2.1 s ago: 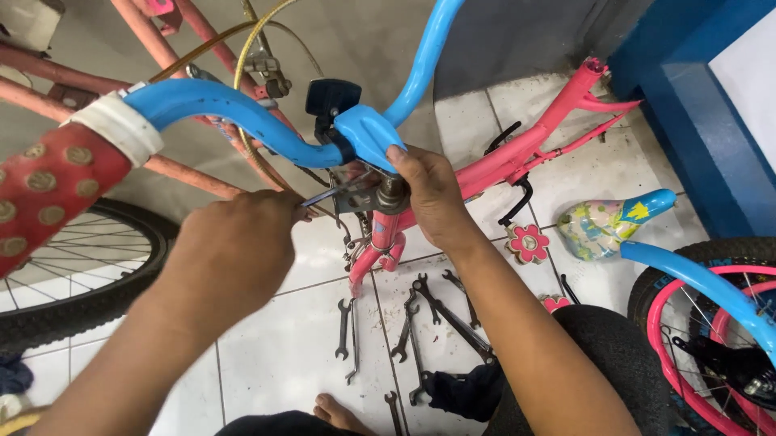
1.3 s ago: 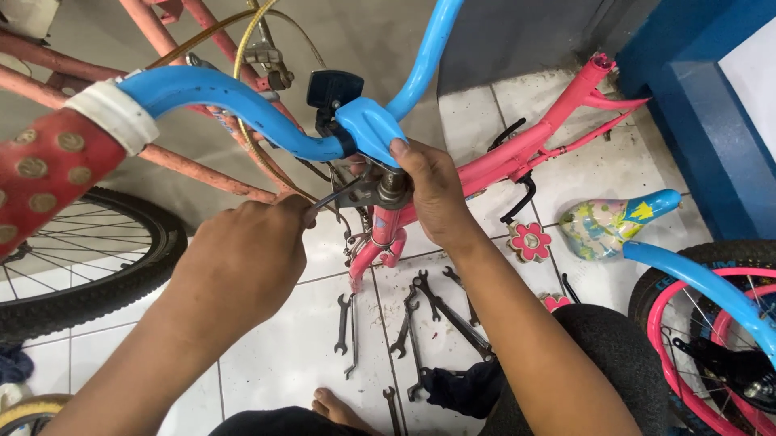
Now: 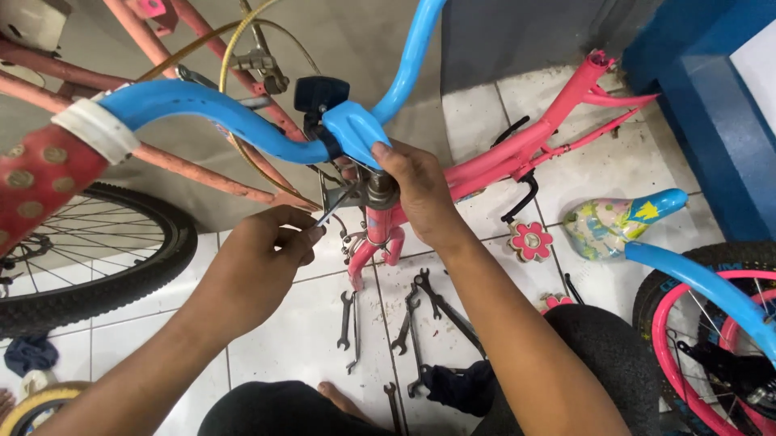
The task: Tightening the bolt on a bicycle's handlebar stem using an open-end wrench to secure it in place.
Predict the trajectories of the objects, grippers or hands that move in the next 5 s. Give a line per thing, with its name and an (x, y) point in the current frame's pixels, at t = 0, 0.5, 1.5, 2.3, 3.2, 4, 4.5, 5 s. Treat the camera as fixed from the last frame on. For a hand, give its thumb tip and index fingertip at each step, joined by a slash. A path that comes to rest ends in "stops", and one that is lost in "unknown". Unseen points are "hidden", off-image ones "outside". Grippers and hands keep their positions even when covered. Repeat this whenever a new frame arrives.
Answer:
silver L-shaped hex key: (327, 216) (333, 235) (319, 225) (326, 231) (339, 245) (344, 239) (346, 239) (332, 235)
left hand: (309, 235)/(313, 227) (316, 254)/(331, 248) (298, 241)/(311, 235) (308, 259)/(325, 251) (333, 249)/(344, 243) (333, 248)/(341, 250) (335, 247)/(343, 245) (317, 241)/(330, 239)
right hand: (367, 142)/(349, 150) (381, 156)/(358, 162) (379, 154)/(353, 159) (384, 151)/(360, 152) (376, 149)/(356, 155) (377, 151)/(356, 151) (382, 150)/(359, 149) (384, 148)/(361, 150)

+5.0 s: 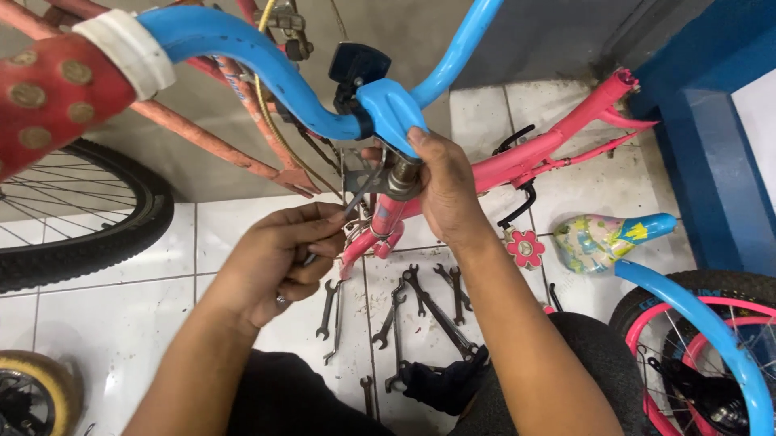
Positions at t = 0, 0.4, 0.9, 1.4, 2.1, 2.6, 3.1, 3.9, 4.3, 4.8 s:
silver L-shaped hex key: (347, 212) (344, 197) (340, 188) (342, 185) (362, 203) (389, 211) (391, 244) (317, 175) (327, 167) (333, 175)
left hand: (332, 216)/(344, 217) (325, 204)/(333, 213) (314, 210)/(313, 190) (315, 198)/(309, 195) (342, 221)/(336, 210) (418, 230)/(415, 239) (396, 245)/(383, 234) (247, 203)/(289, 158) (254, 173)/(310, 141) (278, 192)/(296, 156)
right hand: (415, 128)/(387, 130) (406, 128)/(382, 125) (409, 124)/(380, 126) (405, 127)/(381, 129) (412, 135)/(391, 139) (407, 136)/(390, 157) (417, 132)/(377, 122) (427, 127)/(389, 125) stops

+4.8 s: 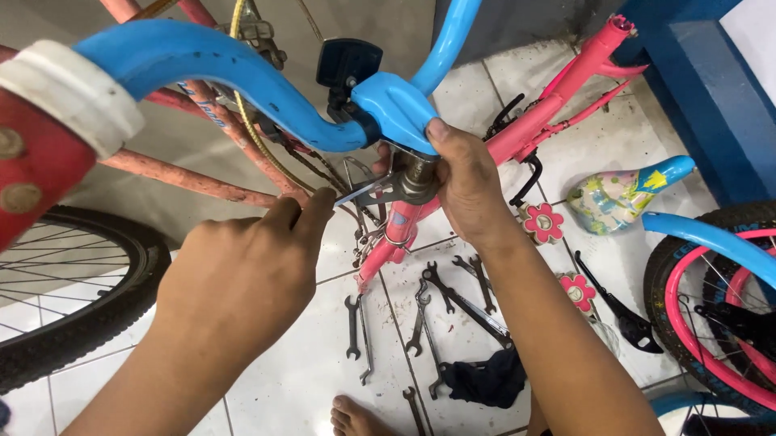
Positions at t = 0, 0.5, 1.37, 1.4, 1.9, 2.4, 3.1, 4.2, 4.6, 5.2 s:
silver L-shaped hex key: (347, 197) (351, 205) (365, 209) (365, 209) (365, 229) (417, 220) (449, 230) (450, 237) (455, 250) (444, 257)
pink bicycle frame with blue handlebar: (417, 180) (419, 183) (420, 180) (420, 180) (419, 181) (413, 177) (403, 157) (402, 157) (424, 157) (421, 160)
left hand: (292, 229)/(303, 186) (312, 253)/(318, 187) (340, 264)/(343, 212) (338, 261)/(345, 214) (344, 257)/(320, 238) (468, 252)/(462, 265) (489, 246)/(466, 217) (402, 236)/(387, 247) (276, 90)/(155, 67) (251, 115)/(159, 47)
right hand: (439, 127)/(390, 129) (442, 131)/(393, 137) (436, 130)/(387, 130) (436, 131)/(387, 132) (434, 128)/(386, 128) (428, 129)/(387, 131) (415, 108)/(370, 138) (377, 146)/(374, 143) (381, 154)/(379, 157) (379, 154)/(374, 140)

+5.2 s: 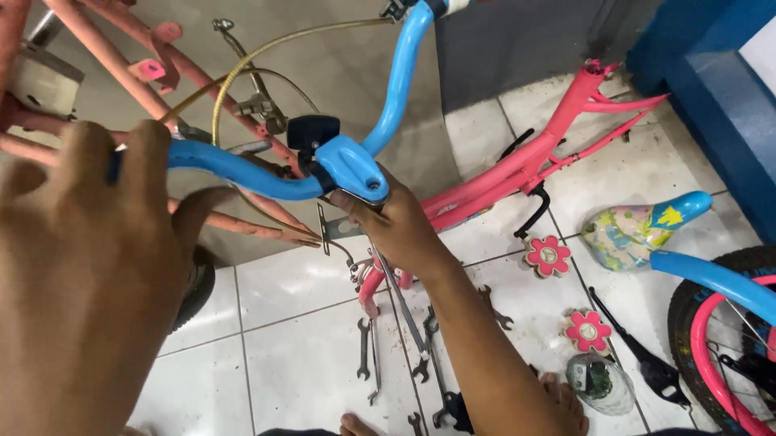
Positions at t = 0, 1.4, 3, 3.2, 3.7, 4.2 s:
silver L-shaped hex key: (399, 294) (384, 295) hidden (400, 318) (367, 262) (389, 253)
pink bicycle frame with blue handlebar: (370, 208) (367, 210) (361, 220) (374, 219) (368, 222) (357, 226)
left hand: (210, 182)/(135, 142) (258, 180)/(179, 159) (195, 124)/(200, 142) (224, 148)/(215, 147) (257, 172)/(233, 130) (239, 193)/(174, 176)
right hand: (338, 201)/(339, 188) (336, 197)/(337, 184) (349, 244)/(373, 249) (358, 237)/(357, 238) (375, 272)/(361, 266) (410, 276)/(396, 255)

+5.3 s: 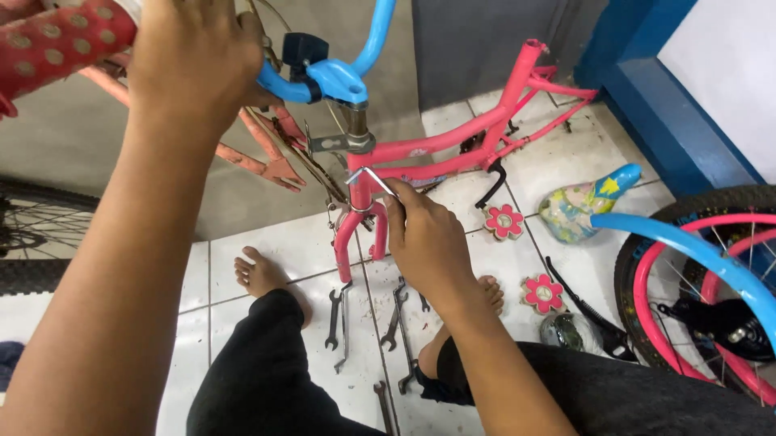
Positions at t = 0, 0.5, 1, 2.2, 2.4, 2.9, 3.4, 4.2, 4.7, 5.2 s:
silver L-shaped hex key: (381, 184) (384, 200) (369, 176) (386, 157) (396, 129) (446, 177) (425, 137) (437, 158) (378, 177) (377, 178)
pink bicycle frame with blue handlebar: (359, 142) (374, 151) (355, 133) (348, 168) (360, 161) (353, 163) (333, 174) (326, 183) (330, 174) (328, 177)
left hand: (264, 79)/(218, 20) (272, 59)/(245, 30) (274, 83)/(241, 19) (295, 139)/(233, 92) (314, 131)/(255, 85) (291, 107)/(240, 98) (264, 117)/(220, 107) (246, 118)/(204, 123) (246, 122)/(203, 127) (234, 122)/(200, 125)
right hand: (390, 203)/(390, 186) (391, 220)/(385, 197) (383, 208)/(380, 181) (396, 163)/(394, 159) (404, 141)/(398, 137) (387, 136)/(374, 123) (363, 134)/(348, 130) (363, 123)/(357, 124) (341, 135)/(326, 147) (337, 137)/(329, 153)

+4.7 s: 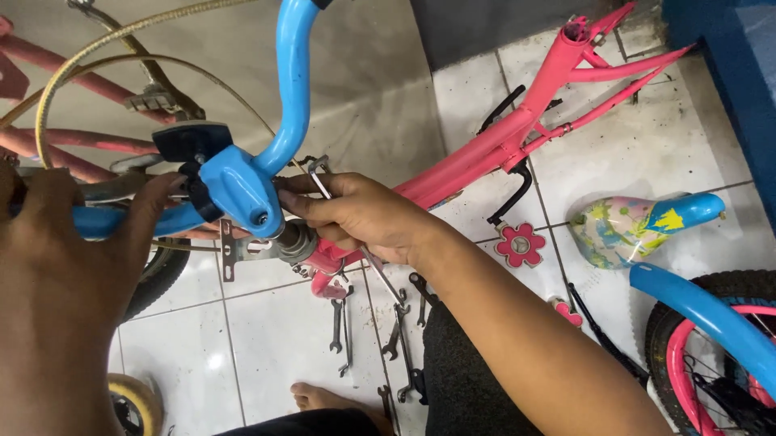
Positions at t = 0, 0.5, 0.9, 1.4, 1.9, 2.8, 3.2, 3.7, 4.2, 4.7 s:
silver L-shaped hex key: (361, 247) (359, 249) (355, 250) (356, 246) (353, 237) (418, 335) (401, 317) (406, 310) (364, 266) (350, 259)
left hand: (159, 179)/(89, 218) (145, 179)/(84, 215) (147, 169)/(85, 209) (295, 228)/(265, 171) (293, 211)/(274, 168) (293, 210)/(269, 164) (294, 211)/(272, 166) (292, 209)/(271, 167) (294, 205)/(246, 176) (284, 213)/(247, 179)
right hand: (290, 200)/(281, 202) (287, 201)/(283, 217) (290, 206)/(268, 195) (292, 200)/(285, 217) (296, 202)/(276, 200) (316, 231)/(307, 234) (314, 219)/(304, 206) (306, 222)/(288, 231) (301, 180)/(293, 207) (302, 199)/(288, 207)

